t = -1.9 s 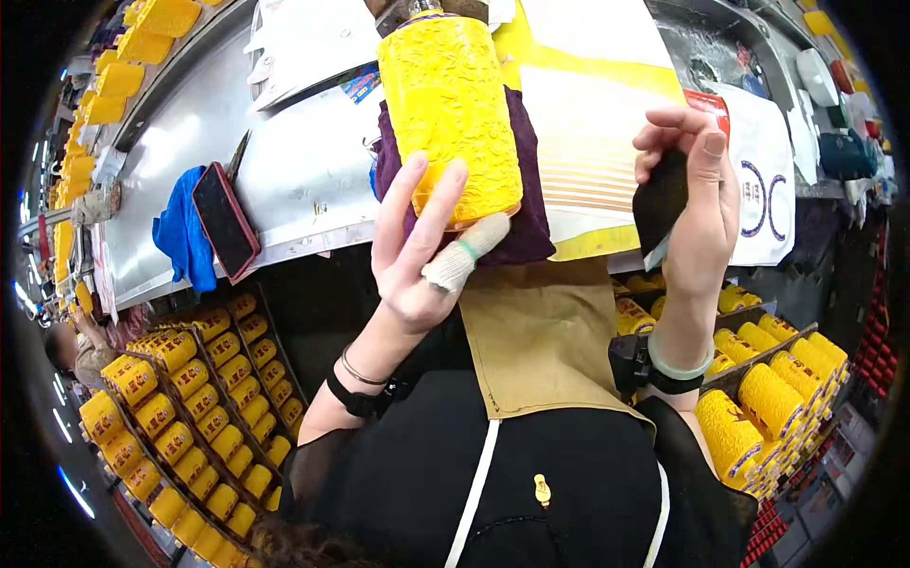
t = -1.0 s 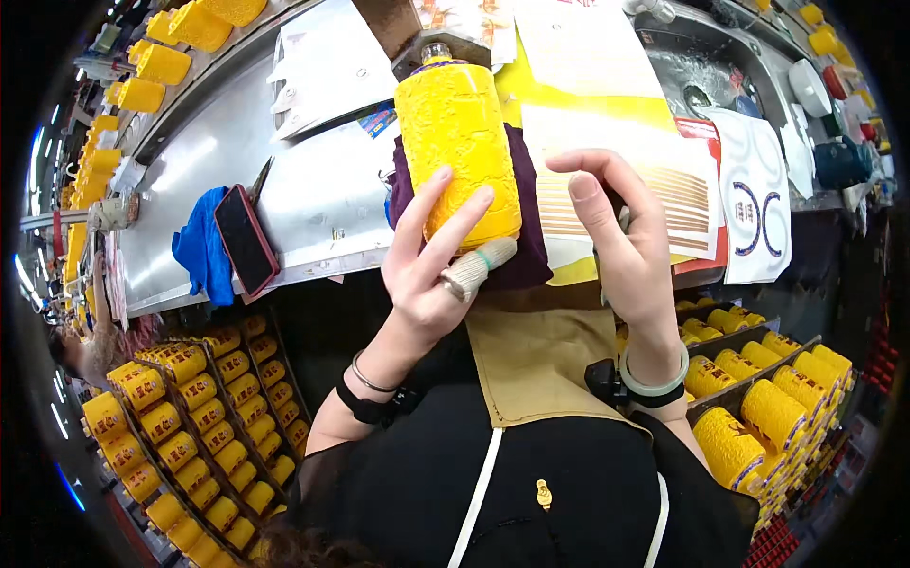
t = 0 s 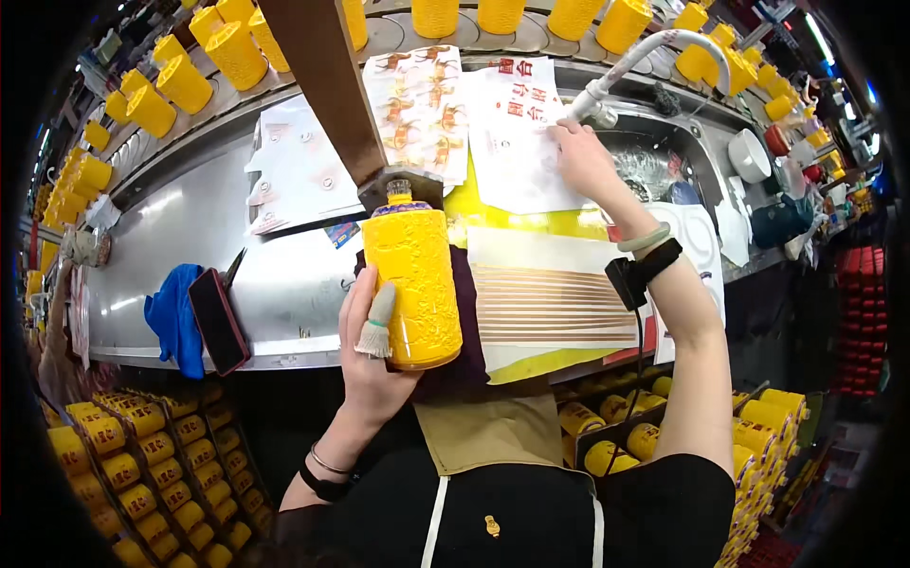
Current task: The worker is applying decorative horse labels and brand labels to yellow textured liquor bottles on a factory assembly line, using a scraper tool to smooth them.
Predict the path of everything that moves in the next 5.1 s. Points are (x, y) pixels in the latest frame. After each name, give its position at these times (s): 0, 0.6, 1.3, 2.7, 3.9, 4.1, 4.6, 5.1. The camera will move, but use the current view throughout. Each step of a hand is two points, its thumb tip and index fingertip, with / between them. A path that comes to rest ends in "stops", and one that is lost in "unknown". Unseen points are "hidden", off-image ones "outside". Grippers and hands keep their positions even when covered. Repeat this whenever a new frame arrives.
black scraper with green edge: hidden hidden hidden hidden (473, 270) (475, 285) (470, 291) (470, 293)
red Chinese-character brand label: hidden hidden (524, 120) (461, 244) (419, 277) stops
right hand: (559, 152)/(552, 134) (527, 109)/(516, 91) (553, 116)/(546, 105) (496, 217)/(490, 209) (416, 210)/(430, 203) (454, 221)/(444, 210) (422, 267)/(446, 214) unknown

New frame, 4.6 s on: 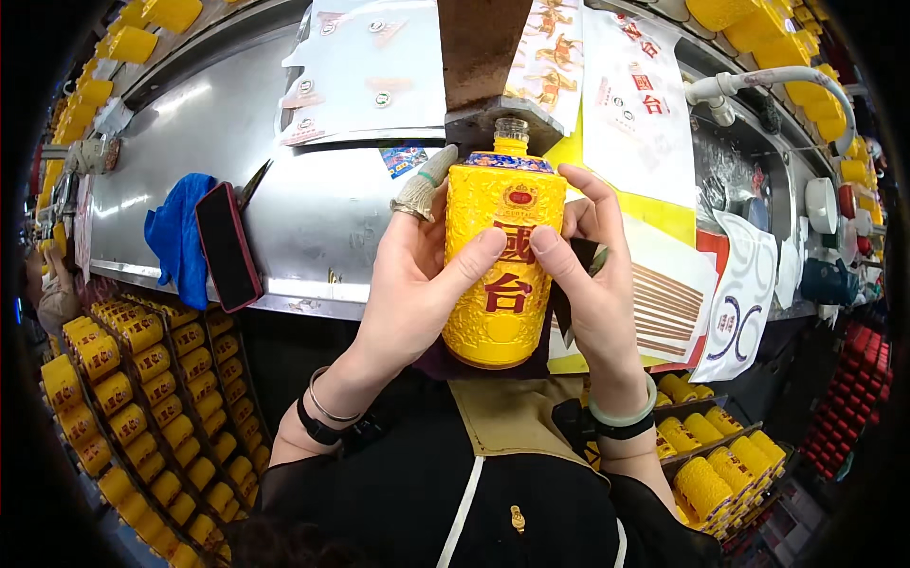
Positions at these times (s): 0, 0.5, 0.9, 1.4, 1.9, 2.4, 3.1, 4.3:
black scraper with green edge: (572, 284) (572, 286) (573, 288) (573, 286) (584, 268) (592, 252) (612, 182) (583, 248)

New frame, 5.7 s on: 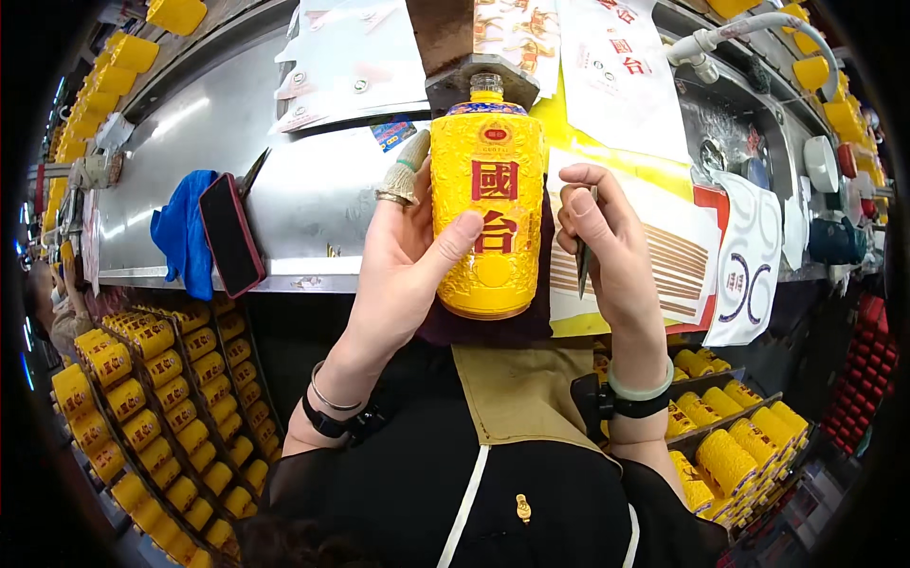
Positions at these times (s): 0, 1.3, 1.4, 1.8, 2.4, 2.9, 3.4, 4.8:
black scraper with green edge: (584, 248) (568, 207) (567, 204) (565, 221) (560, 221) (582, 224) (570, 221) (543, 214)
right hand: (558, 201)/(559, 182) (585, 194)/(576, 155) (588, 192)/(582, 153) (507, 223)/(535, 188) (499, 224)/(534, 186) (540, 202)/(542, 190) (517, 235)/(536, 189) (551, 199)/(559, 161)

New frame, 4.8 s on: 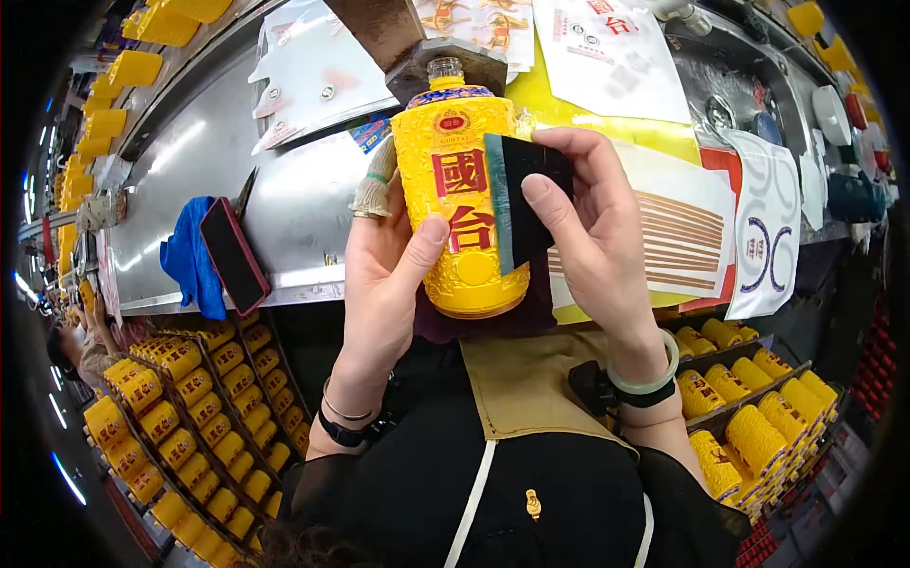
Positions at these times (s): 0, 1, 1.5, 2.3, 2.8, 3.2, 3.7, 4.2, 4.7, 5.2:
black scraper with green edge: (526, 199) (497, 220) (480, 233) (578, 180) (579, 184) (576, 175) (503, 249) (453, 251) (489, 318) (605, 210)
red Chinese-character brand label: (462, 187) (463, 186) (463, 186) (460, 185) (460, 185) (471, 181) (477, 181) (473, 173) (455, 190) (467, 190)
left hand: (441, 215)/(402, 143) (326, 209)/(366, 157) (337, 212)/(376, 162) (545, 322)/(501, 210) (487, 287)/(438, 208) (446, 212)/(408, 144) (417, 208)/(415, 152) (347, 201)/(413, 152) (344, 262)/(378, 154) (537, 302)/(468, 174)
right hand: (532, 182)/(538, 139) (477, 127)/(439, 110) (524, 230)/(485, 236) (584, 156)/(599, 135) (595, 169)/(597, 136) (580, 169)/(595, 118) (529, 300)/(493, 297) (499, 270)/(440, 290) (518, 319)/(478, 331) (618, 218)/(642, 171)

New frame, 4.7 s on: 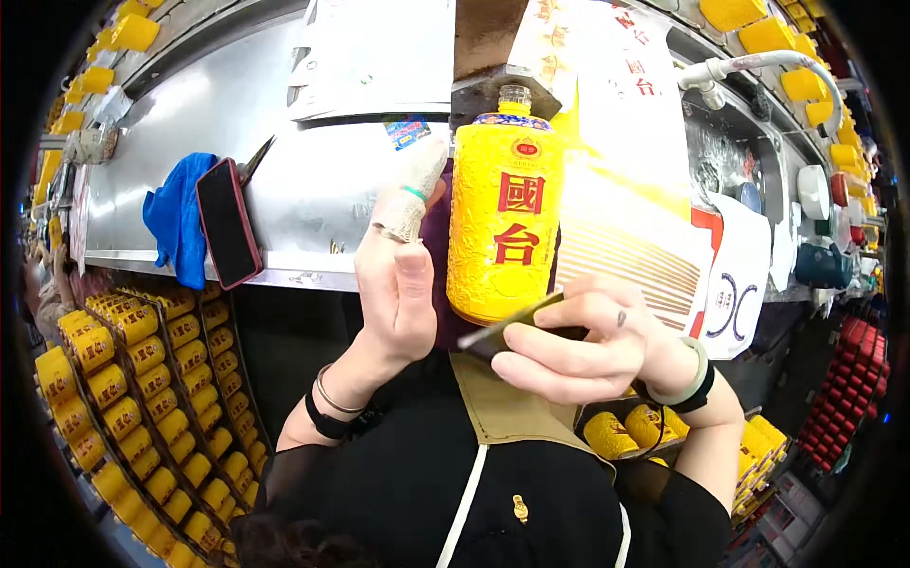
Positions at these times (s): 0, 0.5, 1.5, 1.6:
black scraper with green edge: (515, 328) (623, 250) (586, 206) (586, 205)
left hand: (407, 253)/(430, 156) (556, 319)/(515, 196) (505, 191)/(458, 127) (506, 192)/(459, 128)
right hand: (535, 332)/(511, 338) (635, 258)/(656, 223) (538, 191)/(569, 159) (534, 191)/(568, 160)

